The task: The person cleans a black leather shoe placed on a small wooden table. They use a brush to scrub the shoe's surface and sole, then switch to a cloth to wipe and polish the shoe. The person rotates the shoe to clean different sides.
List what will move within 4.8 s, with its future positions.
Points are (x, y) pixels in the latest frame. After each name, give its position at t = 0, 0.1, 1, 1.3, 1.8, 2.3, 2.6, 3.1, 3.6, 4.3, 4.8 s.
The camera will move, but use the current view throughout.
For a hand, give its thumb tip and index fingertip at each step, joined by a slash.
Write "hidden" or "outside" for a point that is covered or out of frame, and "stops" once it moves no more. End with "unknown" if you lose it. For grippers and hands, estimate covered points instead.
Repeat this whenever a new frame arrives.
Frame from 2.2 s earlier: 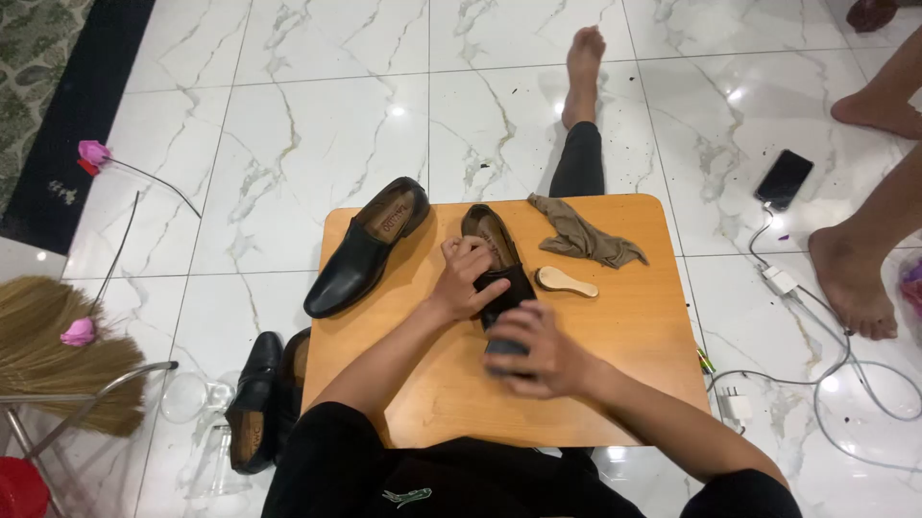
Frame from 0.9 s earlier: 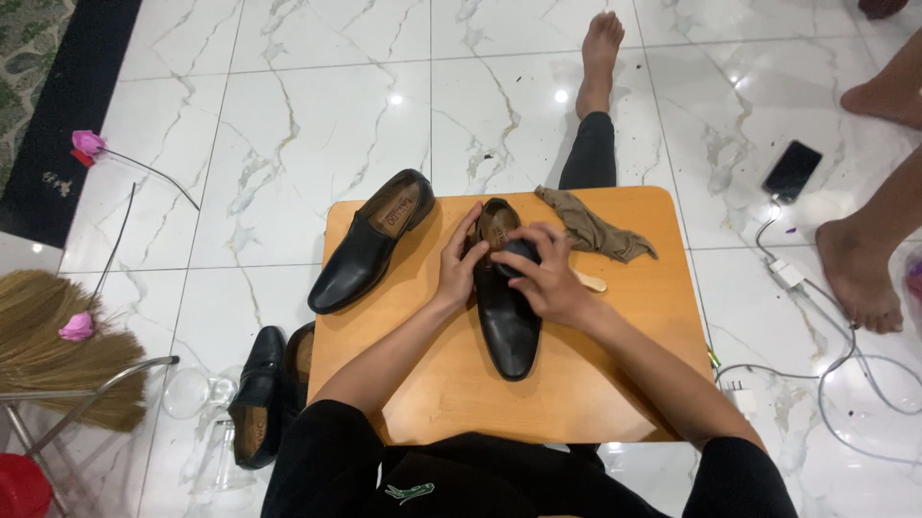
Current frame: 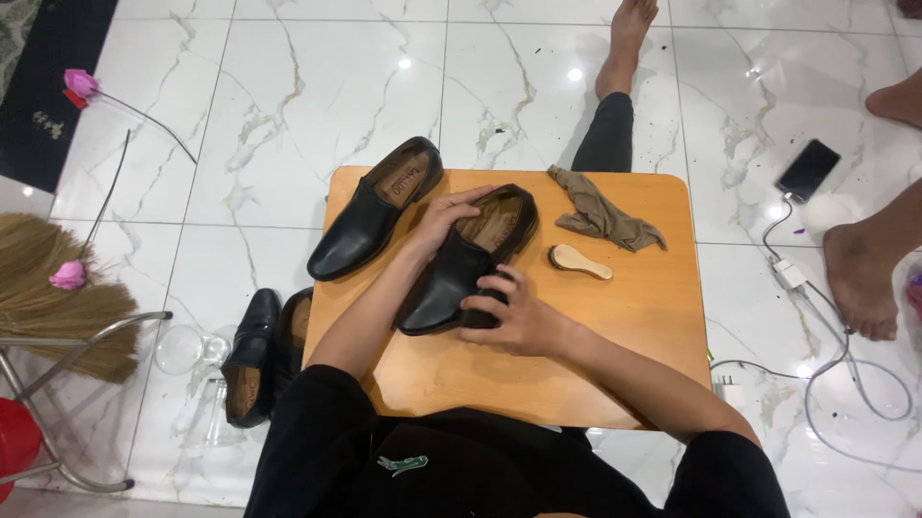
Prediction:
black leather loafer: (465, 262) (461, 264) (461, 265) (461, 265) (468, 264) (471, 263) (470, 263) (490, 264) stops
black shoe brush: (486, 302) (501, 278) (525, 228) (499, 274) (530, 235) (515, 239) (523, 242) (567, 217) (527, 239) (553, 207) (545, 229)
left hand: (478, 212)/(490, 186) (477, 216)/(488, 191) (477, 224)/(487, 197) (479, 223)/(488, 198) (483, 220)/(485, 194) (516, 268)/(492, 232) (491, 258)/(475, 263) (498, 219)/(484, 249) (485, 206)/(476, 242) (487, 211)/(474, 247) (490, 212)/(473, 245)
right hand: (477, 345)/(459, 333) (486, 305)/(473, 296) (515, 251)/(505, 223) (495, 307)/(468, 290) (523, 262)/(505, 236) (500, 261)/(488, 236) (510, 262)/(504, 229) (557, 224)/(548, 201) (516, 259)/(506, 238) (546, 210)/(537, 186) (531, 234)/(529, 208)

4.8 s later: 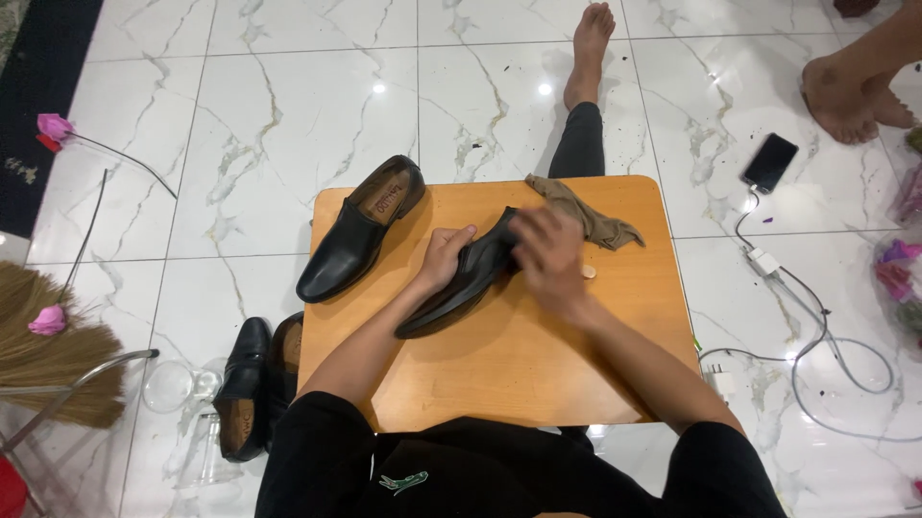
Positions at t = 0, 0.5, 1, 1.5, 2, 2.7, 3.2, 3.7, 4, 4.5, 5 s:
black leather loafer: (470, 278) (472, 276) (472, 273) (475, 270) (477, 271) (481, 266) (482, 277) (487, 275) (498, 213) (507, 209) (496, 208)
black shoe brush: (526, 237) (511, 262) (492, 281) (466, 314) (463, 318) (435, 313) (537, 226) (544, 244) (598, 161) (576, 191) (559, 227)
left hand: (472, 226)/(457, 258) (475, 226)/(460, 260) (473, 228)/(459, 256) (474, 227)/(460, 256) (475, 227)/(461, 256) (476, 230)/(466, 258) (483, 235)/(475, 267) (516, 270)/(499, 280) (510, 238)/(523, 222) (502, 185)/(468, 215) (489, 169)/(471, 210)
right hand: (512, 244)/(508, 219) (490, 280)/(488, 254) (479, 304)/(472, 275) (470, 331)/(446, 322) (466, 336)/(439, 323) (435, 329)/(411, 323) (535, 242)/(519, 218) (531, 256)/(534, 222) (585, 163)/(609, 125) (572, 218)/(579, 178) (548, 234)/(566, 210)

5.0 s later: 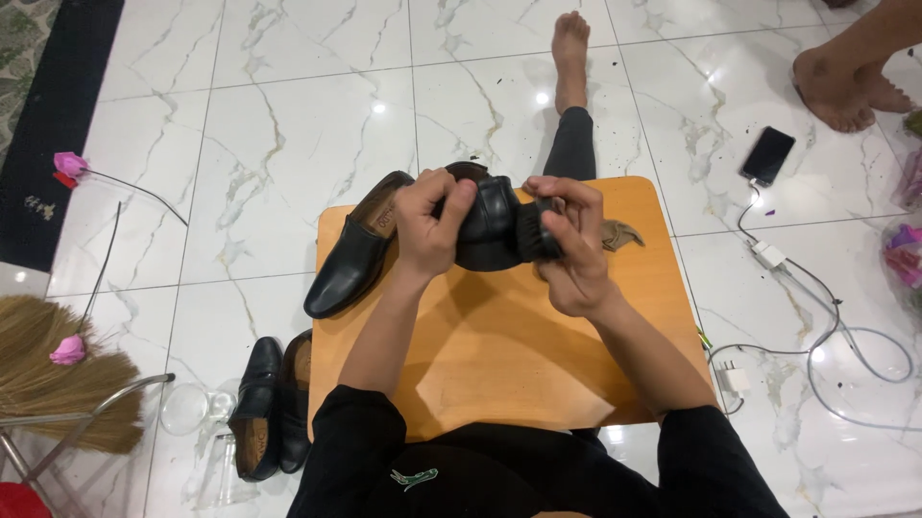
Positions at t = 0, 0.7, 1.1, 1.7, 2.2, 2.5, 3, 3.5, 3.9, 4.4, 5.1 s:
black leather loafer: (481, 216) (489, 233) (487, 234) (476, 244) (467, 252) (463, 264) (464, 290) (464, 321) (480, 300) (496, 292) (515, 324)
black shoe brush: (540, 230) (552, 265) (544, 270) (534, 210) (538, 201) (540, 208) (525, 209) (515, 232) (520, 220) (526, 229) (515, 219)
left hand: (471, 178)/(457, 219) (500, 239)/(468, 247) (476, 240)/(461, 248) (424, 250)/(439, 261) (404, 269)/(425, 272) (388, 296)/(421, 283) (405, 324)/(423, 302) (403, 349)/(423, 320) (484, 377)/(450, 337) (542, 407)/(485, 365) (545, 434)/(502, 388)
right hand: (533, 238)/(542, 213) (556, 317)/(547, 256) (551, 326)/(538, 269) (527, 233)/(523, 185) (533, 220)/(529, 174) (537, 228)/(533, 184) (516, 216)/(504, 186) (503, 242)/(481, 224) (510, 226)/(489, 202) (516, 248)/(491, 207) (503, 235)/(495, 208)

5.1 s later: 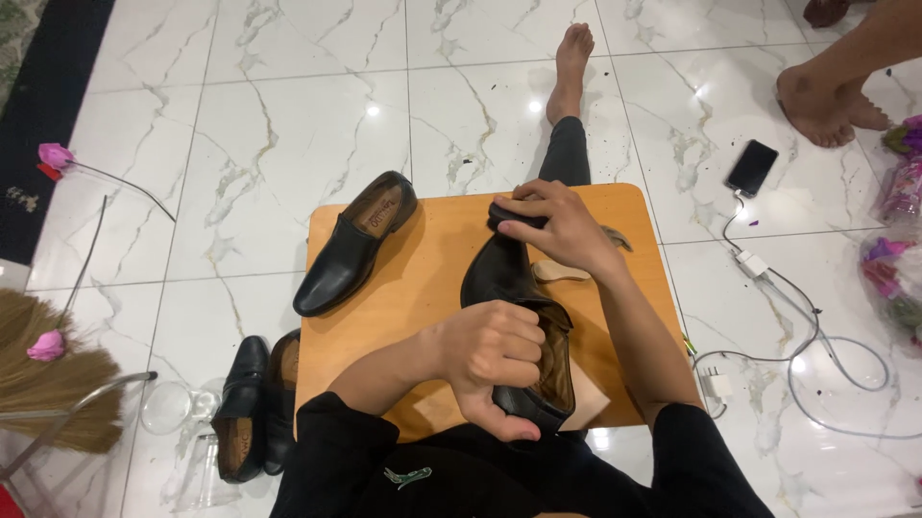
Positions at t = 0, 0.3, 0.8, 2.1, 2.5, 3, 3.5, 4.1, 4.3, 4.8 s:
black leather loafer: (516, 319) (516, 319) (517, 317) (522, 245) (536, 192) (511, 208) (510, 224) (504, 219) (507, 222) (522, 229)
black shoe brush: (514, 219) (512, 224) (518, 207) (583, 175) (608, 199) (555, 207) (545, 212) (546, 183) (539, 208) (561, 187)
left hand: (544, 429)/(503, 383) (549, 425)/(505, 382) (548, 427)/(507, 384) (533, 395)/(502, 350) (537, 232)/(494, 218) (518, 244)/(493, 137) (545, 258)/(528, 163) (520, 228)/(529, 175) (519, 233)/(532, 173) (515, 244)/(547, 181)
right hand: (502, 235)/(495, 208) (500, 240)/(491, 210) (507, 212)/(500, 192) (537, 203)/(568, 165) (534, 202)/(629, 158) (516, 203)/(566, 167) (547, 238)/(556, 166) (541, 196)/(560, 144) (520, 229)/(548, 165) (550, 205)/(568, 147)

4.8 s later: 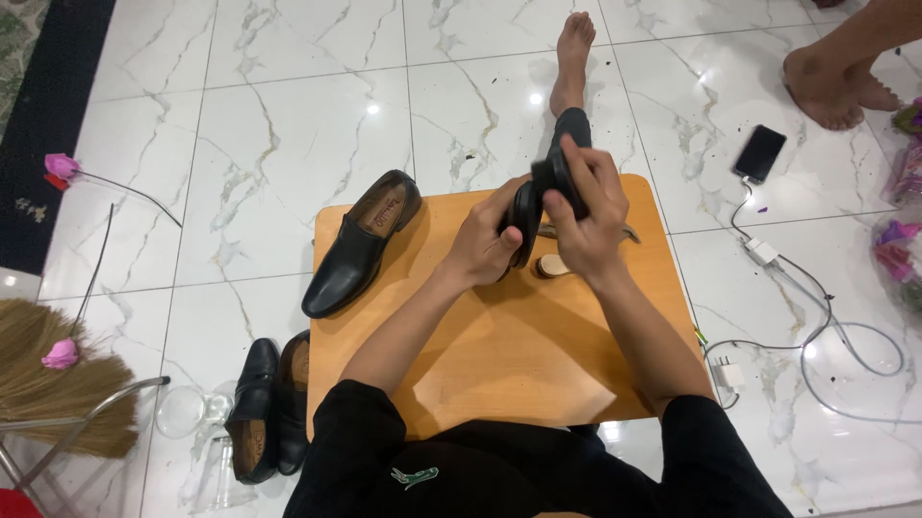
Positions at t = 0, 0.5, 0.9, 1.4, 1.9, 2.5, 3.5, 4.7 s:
black leather loafer: (520, 220) (507, 213) (501, 206) (487, 200) (483, 198) (488, 215) (488, 227) (450, 214)
black shoe brush: (558, 177) (533, 210) (531, 202) (526, 187) (512, 217) (529, 225) (529, 233) (485, 241)
left hand: (513, 235)/(544, 172) (501, 215)/(529, 164) (500, 204)/(522, 158) (511, 200)/(506, 147) (494, 191)/(504, 148) (495, 191)/(512, 151) (502, 189)/(488, 165) (425, 158)/(430, 151)
right hand: (548, 195)/(564, 136) (519, 236)/(539, 168) (516, 220)/(538, 156) (511, 196)/(533, 144) (502, 231)/(523, 172) (509, 240)/(551, 178) (509, 249)/(544, 203) (477, 254)/(499, 199)

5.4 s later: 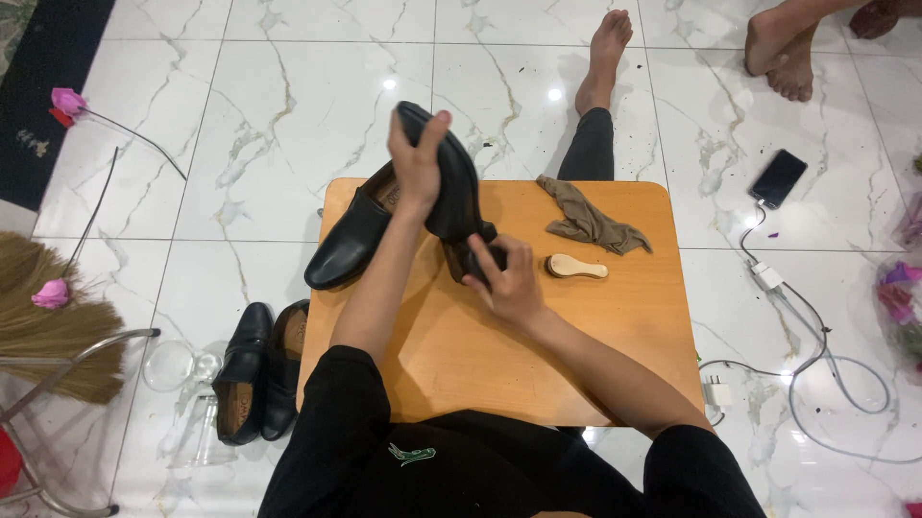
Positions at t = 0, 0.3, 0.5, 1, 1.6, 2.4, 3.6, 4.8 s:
black leather loafer: (449, 193) (434, 188) (437, 187) (485, 211) (482, 231) (471, 248) (452, 236) (423, 220)
black shoe brush: (486, 259) (499, 244) (510, 232) (525, 239) (528, 248) (523, 252) (498, 271) (509, 247)
left hand: (457, 112)/(427, 104) (390, 104)/(382, 118) (387, 102)/(378, 122) (490, 153)/(464, 152) (503, 183)/(465, 163) (503, 225)/(445, 199) (473, 222)/(413, 203) (382, 227)/(350, 197)
right hand: (462, 275)/(473, 236) (476, 252)/(494, 212) (484, 243)/(503, 204) (504, 250)/(547, 200) (505, 268)/(549, 208) (511, 275)/(536, 211) (487, 298)/(506, 241) (496, 274)/(522, 215)

